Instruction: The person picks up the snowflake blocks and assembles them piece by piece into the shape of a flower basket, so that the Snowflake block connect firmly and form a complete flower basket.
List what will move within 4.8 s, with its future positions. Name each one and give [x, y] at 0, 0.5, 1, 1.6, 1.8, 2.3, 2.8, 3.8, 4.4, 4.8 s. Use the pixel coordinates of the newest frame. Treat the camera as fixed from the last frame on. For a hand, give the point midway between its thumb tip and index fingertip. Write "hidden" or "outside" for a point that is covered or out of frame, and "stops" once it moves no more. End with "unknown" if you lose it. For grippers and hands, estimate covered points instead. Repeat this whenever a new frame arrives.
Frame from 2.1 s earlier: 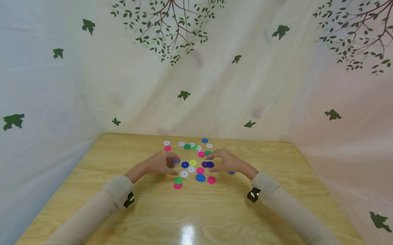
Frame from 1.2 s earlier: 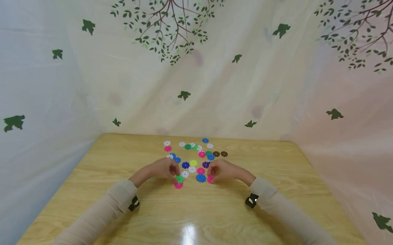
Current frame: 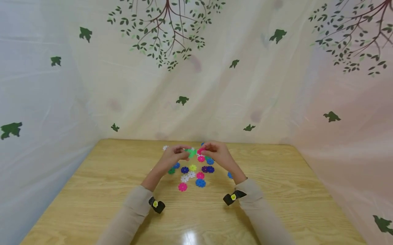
light green snowflake block: [192, 152] [193, 147] [195, 148] [191, 146] [190, 144] [184, 142] [184, 144] [189, 147] [188, 142] [185, 143]
pink snowflake block: [201, 151] [201, 146] [201, 146] [196, 147] [194, 147] hidden hidden hidden hidden [184, 150]
blue snowflake block: [200, 183] [200, 183] [200, 183] [200, 183] [200, 183] [199, 182] [200, 171] [193, 149] [191, 145] [187, 148]
left hand: [191, 151] [194, 145] [194, 147] [192, 143] [190, 142] [185, 140] [186, 142] [190, 146] [188, 142] [185, 143]
right hand: [202, 151] [201, 145] [200, 146] [196, 148] [195, 153] [200, 182] [201, 169] [195, 148] [194, 146] [194, 154]

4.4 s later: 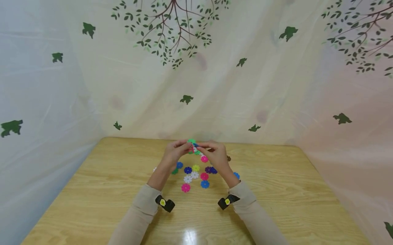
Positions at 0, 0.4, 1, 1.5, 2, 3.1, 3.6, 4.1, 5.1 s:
light green snowflake block: [192, 142] [189, 143] [187, 144] [188, 145] [190, 146] [191, 145] [185, 143] stops
blue snowflake block: [195, 146] [191, 148] [189, 151] [190, 151] [192, 151] [194, 152] [186, 150] hidden hidden
pink snowflake block: [204, 176] [204, 176] [205, 176] [204, 166] [198, 147] [199, 150] [189, 148] [189, 151] [188, 151]
blue snowflake block: [205, 184] [205, 184] [205, 184] [205, 184] [205, 184] [205, 184] [205, 184] [205, 185] [199, 160]
right hand: [198, 147] [198, 154] [203, 177] [204, 164] [199, 147] [197, 149] [199, 160] [204, 184] [200, 160]

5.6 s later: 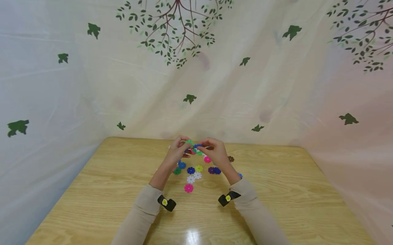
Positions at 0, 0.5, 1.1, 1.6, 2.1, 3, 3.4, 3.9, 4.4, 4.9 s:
blue snowflake block: [240, 176] [240, 176] [240, 176] [240, 176] [240, 176] [238, 175] [227, 168] [202, 146] [199, 145] [198, 145]
right hand: [198, 146] [198, 147] [199, 148] [197, 148] [203, 153] [238, 177] [226, 168] [202, 145] stops

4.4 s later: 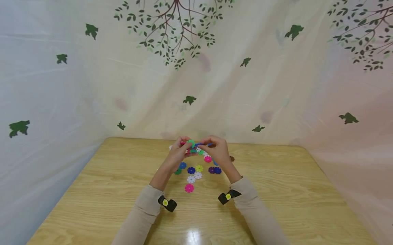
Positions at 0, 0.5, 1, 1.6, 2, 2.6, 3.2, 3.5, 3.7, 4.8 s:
blue snowflake block: [198, 145] [197, 146] [194, 145] [187, 148] hidden hidden hidden hidden hidden hidden
dark blue snowflake block: [217, 171] [217, 171] [217, 171] [217, 171] [217, 171] [217, 170] [203, 154] [196, 150] [195, 150] [194, 148]
right hand: [200, 145] [200, 146] [198, 146] [193, 151] [211, 164] [218, 171] [204, 153] [198, 150] stops

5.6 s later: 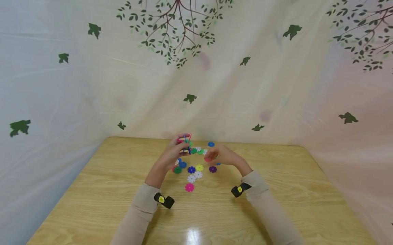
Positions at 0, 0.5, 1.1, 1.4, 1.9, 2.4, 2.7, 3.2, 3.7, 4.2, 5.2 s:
purple snowflake block: [212, 169] [212, 169] [211, 165] [204, 151] [197, 145] [196, 146] [197, 147] [198, 147] [194, 148] [194, 148] [188, 146]
right hand: [207, 162] [213, 168] [211, 167] [204, 153] [197, 145] [197, 147] [197, 147] [197, 147] [197, 147] [199, 149] [197, 174]

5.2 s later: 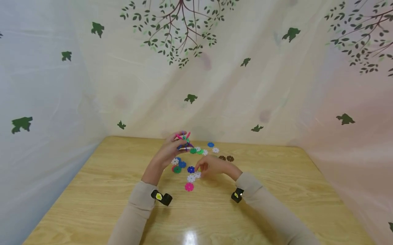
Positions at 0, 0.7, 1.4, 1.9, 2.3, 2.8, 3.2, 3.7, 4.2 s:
light green snowflake block: [186, 140] [187, 142] [189, 142] [191, 144] [193, 144] [196, 144] [192, 143] [188, 141] [185, 140]
white snowflake block: [198, 175] [201, 173] [201, 149] [200, 147] [199, 146] [200, 147] [196, 145] [194, 146] [188, 147]
left hand: [187, 136] [189, 138] [192, 139] [194, 142] [195, 142] [198, 141] [191, 137] stops
right hand: [198, 174] [200, 175] [202, 149] [202, 146] [202, 145] [201, 145] [199, 145] [195, 147] [210, 153]

